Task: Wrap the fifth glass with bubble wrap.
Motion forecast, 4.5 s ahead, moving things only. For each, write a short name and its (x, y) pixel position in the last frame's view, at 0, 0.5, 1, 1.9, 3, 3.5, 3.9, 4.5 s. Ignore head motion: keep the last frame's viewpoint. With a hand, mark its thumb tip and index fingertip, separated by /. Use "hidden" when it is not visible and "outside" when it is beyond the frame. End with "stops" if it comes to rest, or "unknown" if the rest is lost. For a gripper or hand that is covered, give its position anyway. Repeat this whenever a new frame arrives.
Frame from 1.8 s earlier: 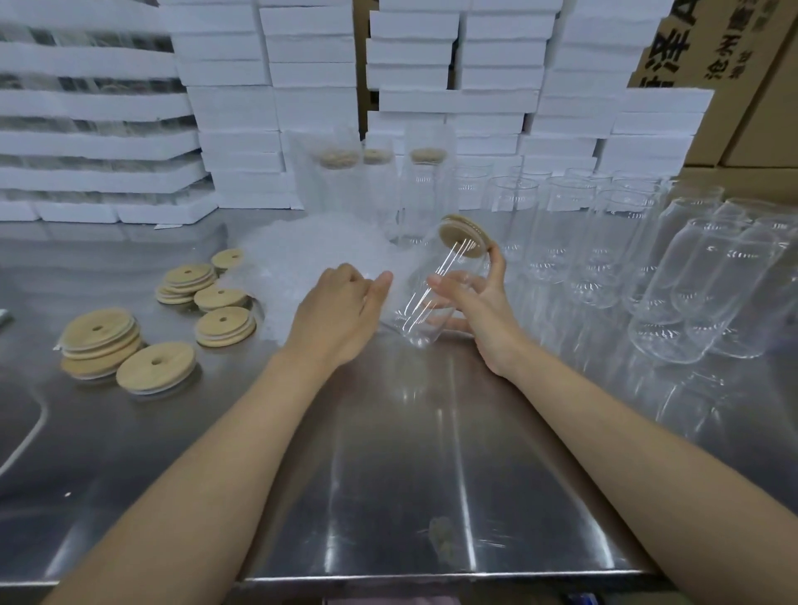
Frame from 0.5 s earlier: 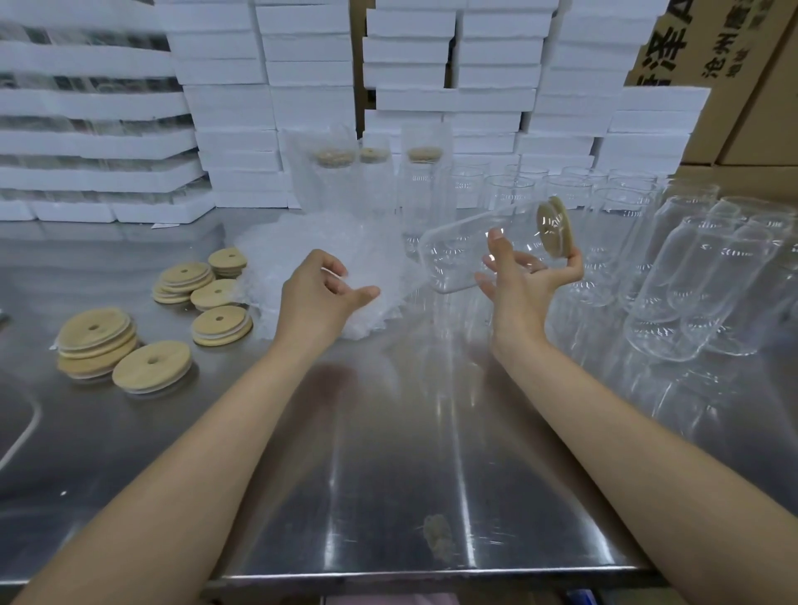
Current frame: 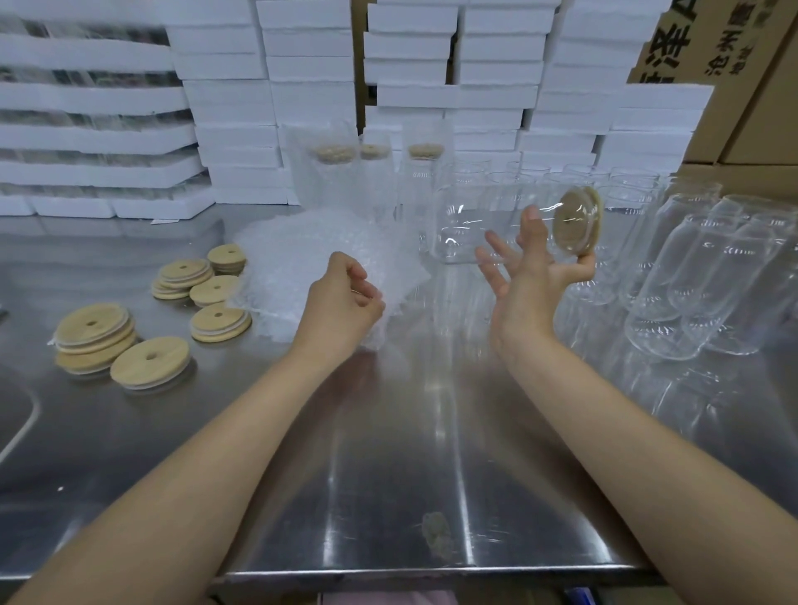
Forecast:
clear glass with wooden lid: (509, 225) (456, 254) (468, 255) (447, 261) (385, 267) (388, 235) (403, 280) (420, 281)
bubble wrap bag: (327, 258) (313, 267) (314, 267) (321, 268) (309, 260) (387, 254) (397, 267) (417, 268)
left hand: (372, 299)/(364, 278) (402, 308)/(391, 267) (410, 288)/(391, 230) (415, 288)/(443, 246) (403, 289)/(382, 207) (402, 226)/(379, 206) (358, 210)/(379, 210) (384, 251)/(384, 228)
right hand: (518, 211)/(565, 238) (448, 245)/(524, 244) (465, 240)/(532, 259) (445, 248)/(495, 272) (398, 275)/(417, 262) (436, 244)/(426, 218) (415, 293)/(416, 238) (472, 237)/(470, 237)

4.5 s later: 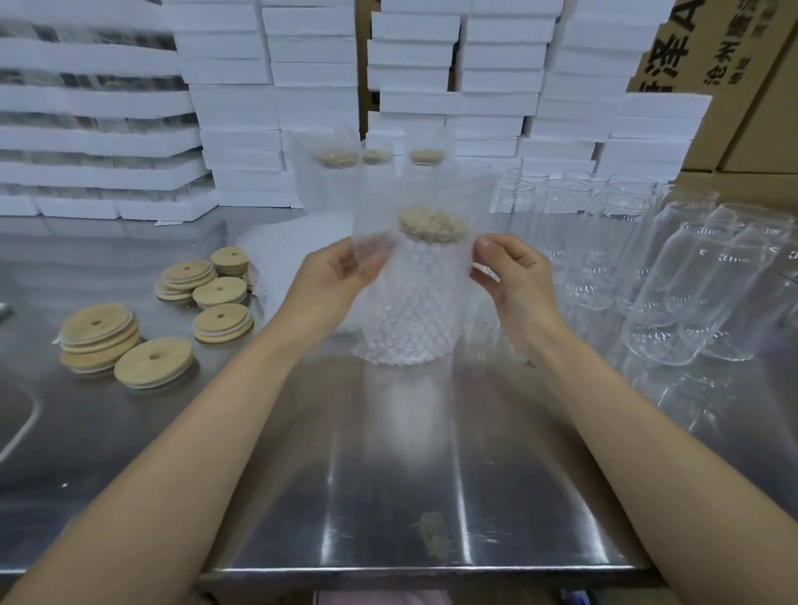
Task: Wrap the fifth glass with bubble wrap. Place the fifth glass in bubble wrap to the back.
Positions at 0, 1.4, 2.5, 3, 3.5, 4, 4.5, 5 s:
clear glass with wooden lid: (420, 284) (424, 280) (484, 43) (482, 80) (476, 181) (471, 193) stops
bubble wrap bag: (418, 272) (418, 264) (479, 50) (483, 73) (476, 174) (473, 184) stops
clear glass: (462, 208) (462, 208) (462, 208) (462, 208) (462, 208) (462, 208) (451, 217) (453, 221)
left hand: (385, 255)/(385, 232) (395, 323)/(389, 305) (393, 280)/(380, 261) (390, 283)/(381, 283) (388, 287)/(380, 287) (395, 283)/(383, 277) (383, 305)/(380, 276) (400, 301)/(375, 264)
right hand: (472, 242)/(470, 242) (399, 267)/(452, 195) outside (480, 53)/(512, 28) (469, 154)/(494, 150) (458, 94)/(477, 103) (458, 226)/(459, 187) (452, 210)/(446, 187)

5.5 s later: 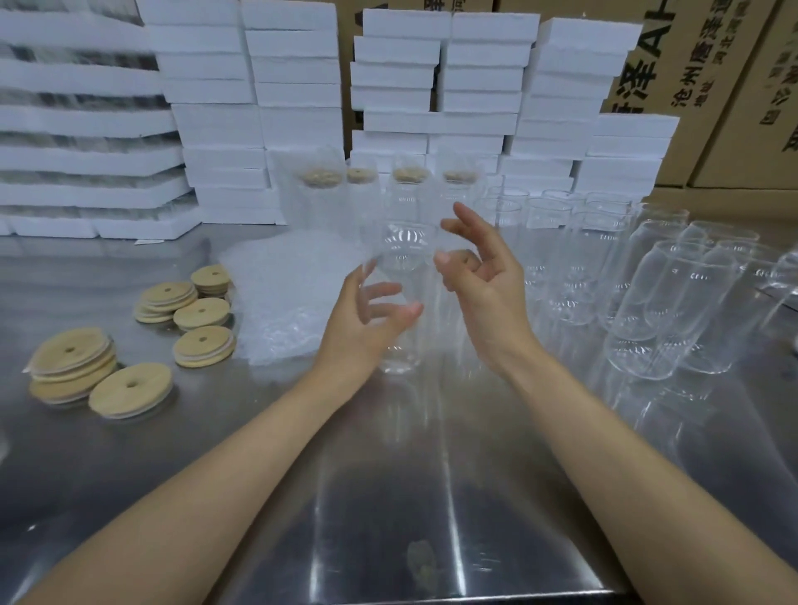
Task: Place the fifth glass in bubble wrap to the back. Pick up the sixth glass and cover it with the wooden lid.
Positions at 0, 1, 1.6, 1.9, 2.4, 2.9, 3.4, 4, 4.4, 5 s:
clear glass: (403, 297) (405, 294) (411, 291) (409, 290) (379, 310) (390, 313) (399, 315) (456, 278) (457, 281) (480, 276)
round wooden lid: (203, 341) hidden (192, 325) (243, 242) (335, 245) (351, 257) (362, 260) (457, 214) (458, 222) (488, 225)
bubble wrap bag: (297, 289) (297, 289) (297, 289) (297, 289) (297, 289) (297, 289) (297, 289) (297, 289) (316, 278) (333, 265)
left hand: (424, 298)/(383, 255) (233, 348)/(214, 330) (208, 311)/(180, 298) (232, 226)/(230, 220) (329, 251)/(329, 207) (369, 281)/(363, 232) (387, 290)/(375, 233) (358, 313)/(342, 279) (343, 302)/(339, 308) (321, 252)/(333, 264)
right hand: (434, 252)/(452, 204) (427, 278)/(398, 281) (430, 281)/(400, 282) (426, 277)/(405, 284) (369, 328)/(396, 258) (376, 333)/(404, 257) (380, 332)/(413, 256) (453, 272)/(482, 249) (442, 282)/(481, 250) (486, 273)/(551, 236)

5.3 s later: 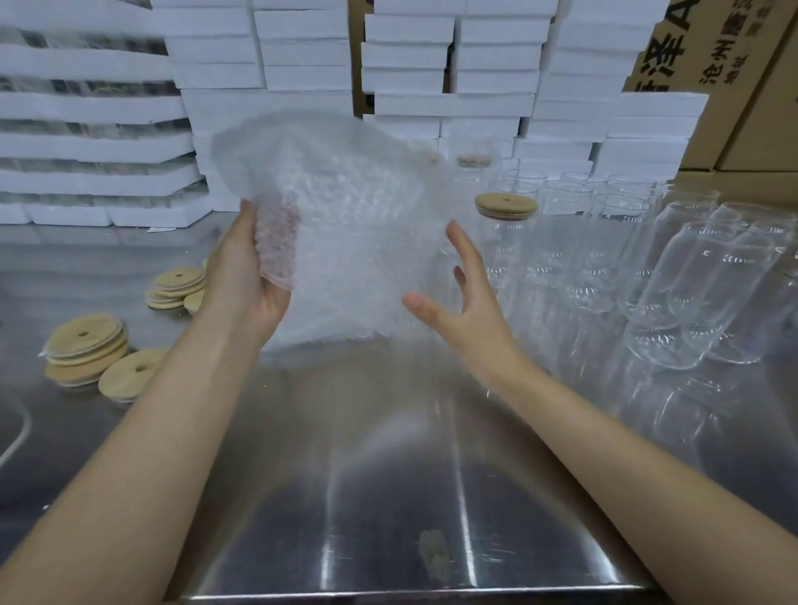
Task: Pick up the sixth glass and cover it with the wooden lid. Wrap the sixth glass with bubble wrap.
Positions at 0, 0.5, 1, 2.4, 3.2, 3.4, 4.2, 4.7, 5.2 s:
clear glass: (499, 256) (499, 256) (499, 256) (470, 265) (442, 269) (440, 268) (433, 273) (426, 281) (383, 277)
round wooden lid: (506, 205) (506, 205) (506, 205) (530, 234) (510, 252) (507, 251) (496, 284) (492, 274) (405, 268)
bubble wrap bag: (337, 206) (386, 261) (351, 217) (316, 271) (303, 280) (306, 279) (330, 269) (388, 281) (350, 276)
left hand: (254, 201)/(288, 200) (401, 265)/(387, 241) (289, 224)/(290, 237) (338, 272)/(328, 276) (349, 278)/(359, 251) (358, 266)/(355, 235) (422, 287)/(463, 264) (383, 328)/(404, 225) (422, 298)/(395, 204)
right hand: (398, 294)/(439, 226) (419, 291)/(449, 300) (517, 232)/(540, 202) (515, 226)/(528, 240) (469, 246)/(503, 250) (455, 251)/(506, 247) (456, 260)/(473, 284) (452, 255)/(482, 272) (385, 304)/(404, 269)

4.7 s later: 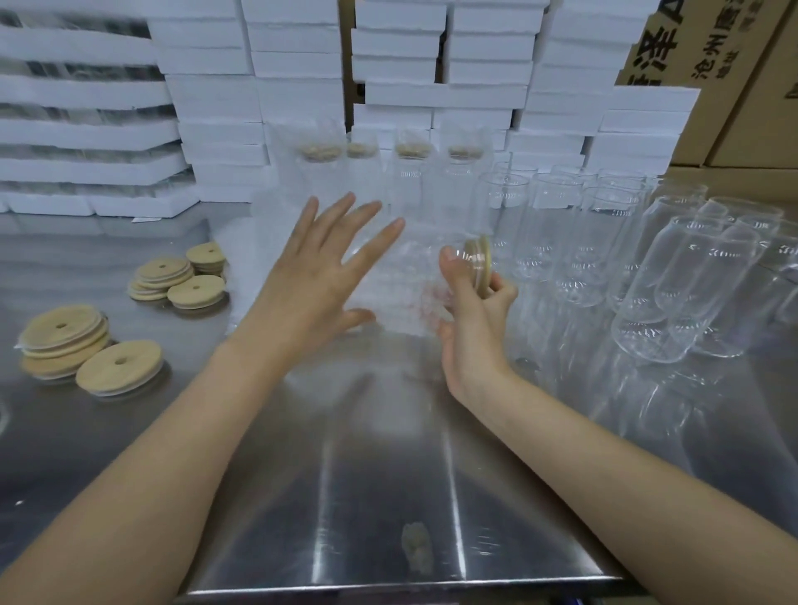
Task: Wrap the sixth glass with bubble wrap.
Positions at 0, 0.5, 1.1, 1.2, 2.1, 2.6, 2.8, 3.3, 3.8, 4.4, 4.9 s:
clear glass: (411, 272) (367, 267) (384, 251) (407, 251) (445, 260) (430, 273) (412, 275) (418, 280) (417, 281) (419, 283) (403, 279)
round wooden lid: (479, 266) (391, 258) (348, 195) (374, 189) (463, 195) (446, 210) (405, 212) (426, 215) (424, 214) (426, 216) (398, 215)
bubble wrap bag: (362, 268) (324, 259) (380, 235) (395, 232) (430, 237) (430, 246) (406, 257) (416, 261) (412, 261) (413, 261) (401, 256)
left hand: (369, 320)/(391, 215) (408, 290)/(379, 192) (349, 200)/(292, 171) (392, 221)/(362, 201) (341, 250)/(360, 260) (364, 309)/(368, 321) (364, 309)/(355, 333) (386, 310)/(390, 291) (353, 331)/(355, 333) (358, 244)/(375, 265) (430, 319)/(371, 243)
right hand: (438, 246)/(469, 263) (370, 295)/(389, 259) (366, 309)/(432, 225) (374, 300)/(443, 221) (430, 279)/(447, 239) (421, 278)/(427, 243) (401, 283)/(416, 237) (455, 260)/(428, 266) (458, 339)/(465, 334) (468, 318)/(453, 315) (444, 313)/(437, 310)

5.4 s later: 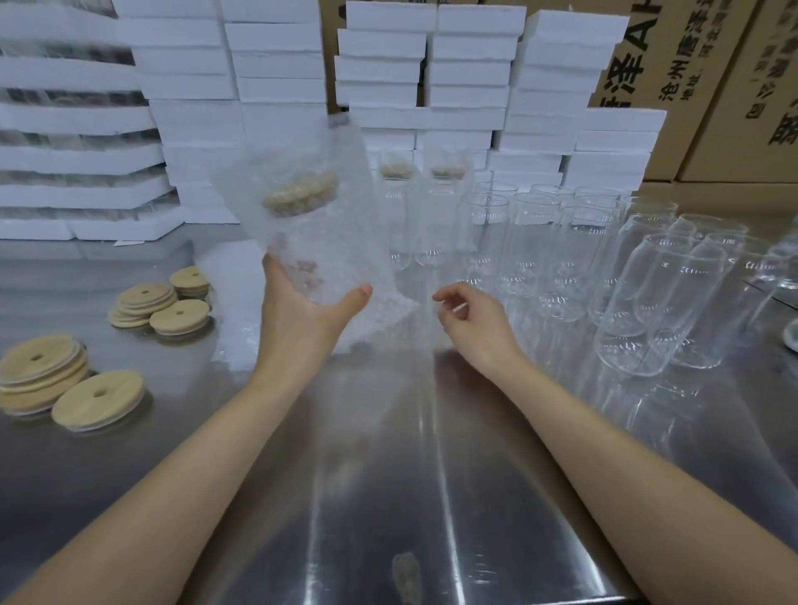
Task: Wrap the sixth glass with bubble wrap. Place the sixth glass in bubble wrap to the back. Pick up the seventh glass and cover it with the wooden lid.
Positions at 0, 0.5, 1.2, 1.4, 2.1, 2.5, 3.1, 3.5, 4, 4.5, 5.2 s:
clear glass: (324, 253) (314, 260) (303, 216) (379, 169) (389, 223) stops
round wooden lid: (301, 195) (299, 208) (286, 158) (379, 115) (392, 178) stops
bubble wrap bag: (318, 231) (311, 240) (297, 192) (378, 151) (390, 212) (385, 208) stops
clear glass: (484, 243) (484, 243) (466, 270) (488, 276) (484, 273) (479, 267) (394, 287) (387, 276) (394, 278) (391, 282) (388, 282)
round wooden lid: (180, 316) (180, 316) (180, 316) (180, 316) (180, 316) (180, 316) (180, 316) (180, 316) (180, 316) (187, 311) (155, 250)
left hand: (368, 284)/(293, 236) (360, 282)/(294, 241) (356, 245)/(288, 208) (413, 205)/(357, 159) (410, 237)/(363, 213) (421, 217)/(359, 194) (384, 311)/(360, 265) (370, 280)/(357, 252) (224, 246)/(246, 233) (210, 322)/(177, 314) (172, 233)/(139, 256)
right hand: (448, 312)/(434, 303) (397, 205)/(390, 170) (463, 229)/(450, 211) (486, 235)/(471, 214) (485, 229)/(466, 209) (475, 230)/(455, 206) (378, 303)/(441, 222) (384, 303)/(406, 261) (386, 307)/(415, 255) (382, 326)/(404, 270) (404, 282)/(448, 240)

